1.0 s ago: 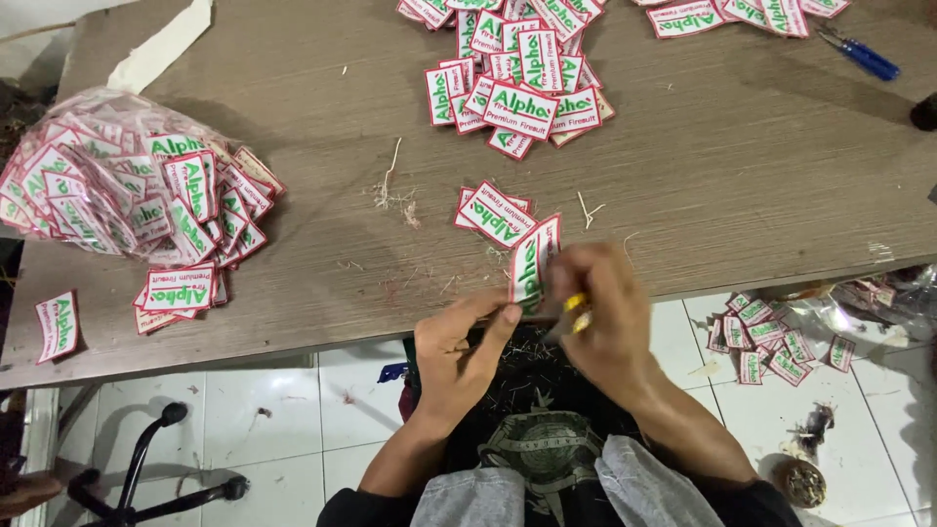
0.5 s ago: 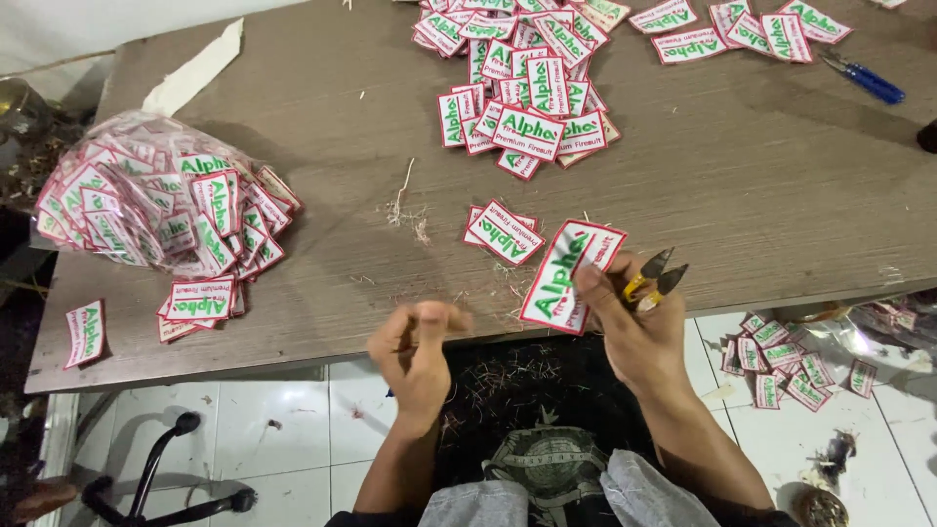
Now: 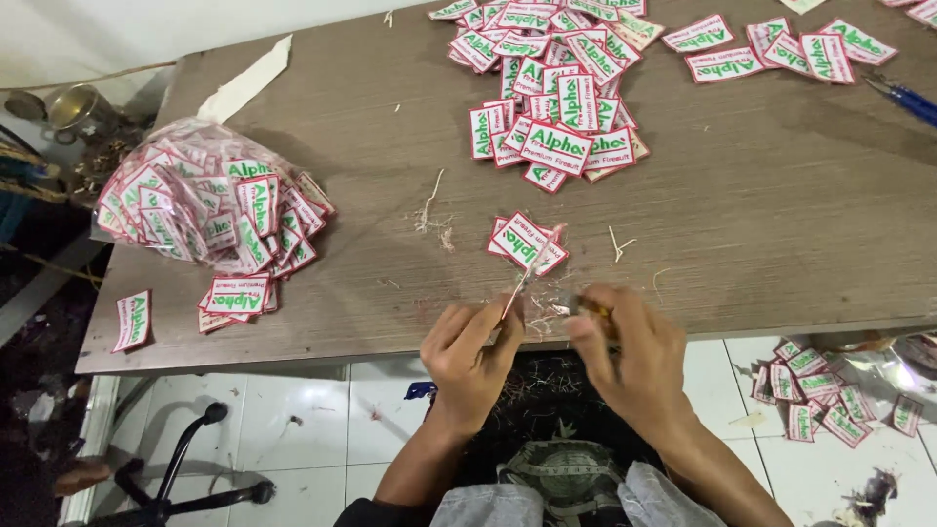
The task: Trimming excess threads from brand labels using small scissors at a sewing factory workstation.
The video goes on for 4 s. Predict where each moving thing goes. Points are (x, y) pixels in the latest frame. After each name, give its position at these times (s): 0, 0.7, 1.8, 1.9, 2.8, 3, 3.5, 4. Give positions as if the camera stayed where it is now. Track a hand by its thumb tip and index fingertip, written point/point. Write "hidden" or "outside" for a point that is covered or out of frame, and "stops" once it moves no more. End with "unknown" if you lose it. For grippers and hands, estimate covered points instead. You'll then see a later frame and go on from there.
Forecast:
red-bordered Alpha label: (530, 274) (549, 337) (545, 357) (544, 358) (567, 347) (560, 354) (541, 320) (516, 306)
yellow-handled thread snips: (589, 310) (621, 284) (600, 340) (578, 337) (629, 333) (625, 334) (619, 316) (612, 321)
left hand: (506, 300)/(513, 297) (511, 327)/(515, 328) (521, 342)/(530, 335) (520, 342)/(526, 337) (464, 308)/(491, 284) (536, 360)/(541, 348) (523, 323)/(522, 314) (504, 316)/(503, 304)
right hand: (568, 322)/(584, 302) (612, 307)/(610, 272) (560, 334)/(569, 360) (564, 346)/(571, 364) (587, 340)/(595, 352) (585, 338)/(590, 351) (564, 323)/(580, 325) (569, 316)/(577, 319)

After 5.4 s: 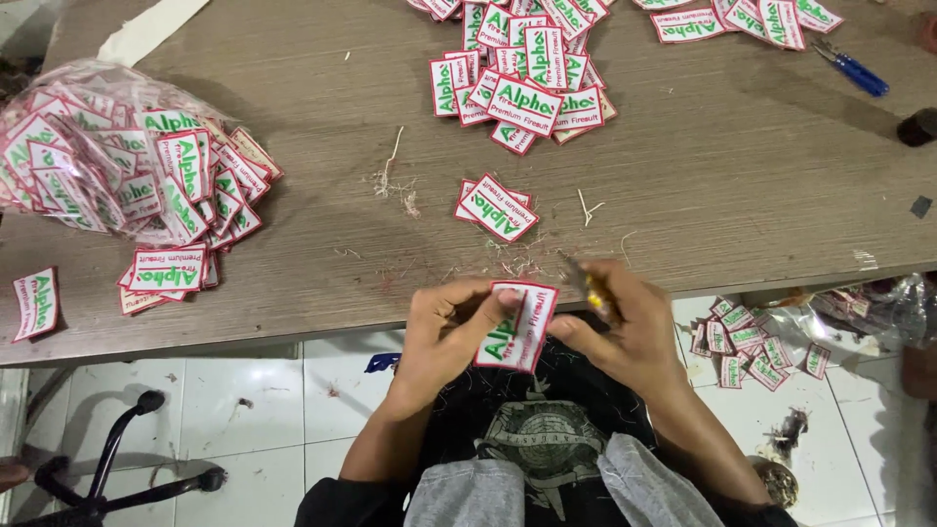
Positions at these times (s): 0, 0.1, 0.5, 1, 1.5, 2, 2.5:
red-bordered Alpha label: (515, 326) (514, 330) (546, 284) (564, 275) (529, 279) (531, 301) (556, 254)
yellow-handled thread snips: (590, 291) (584, 306) (631, 248) (648, 239) (613, 276) (636, 238) (624, 220)
left hand: (518, 293)/(523, 301) (510, 282)/(514, 323) (554, 334)/(564, 343) (487, 280)/(533, 295) (532, 286)/(550, 297) (537, 307)/(555, 318) (539, 370)/(546, 339)
right hand: (551, 318)/(583, 279) (540, 303)/(550, 299) (587, 242)/(587, 261) (607, 229)/(598, 255) (542, 300)/(574, 244) (592, 220)/(585, 226) (569, 211)/(573, 206)

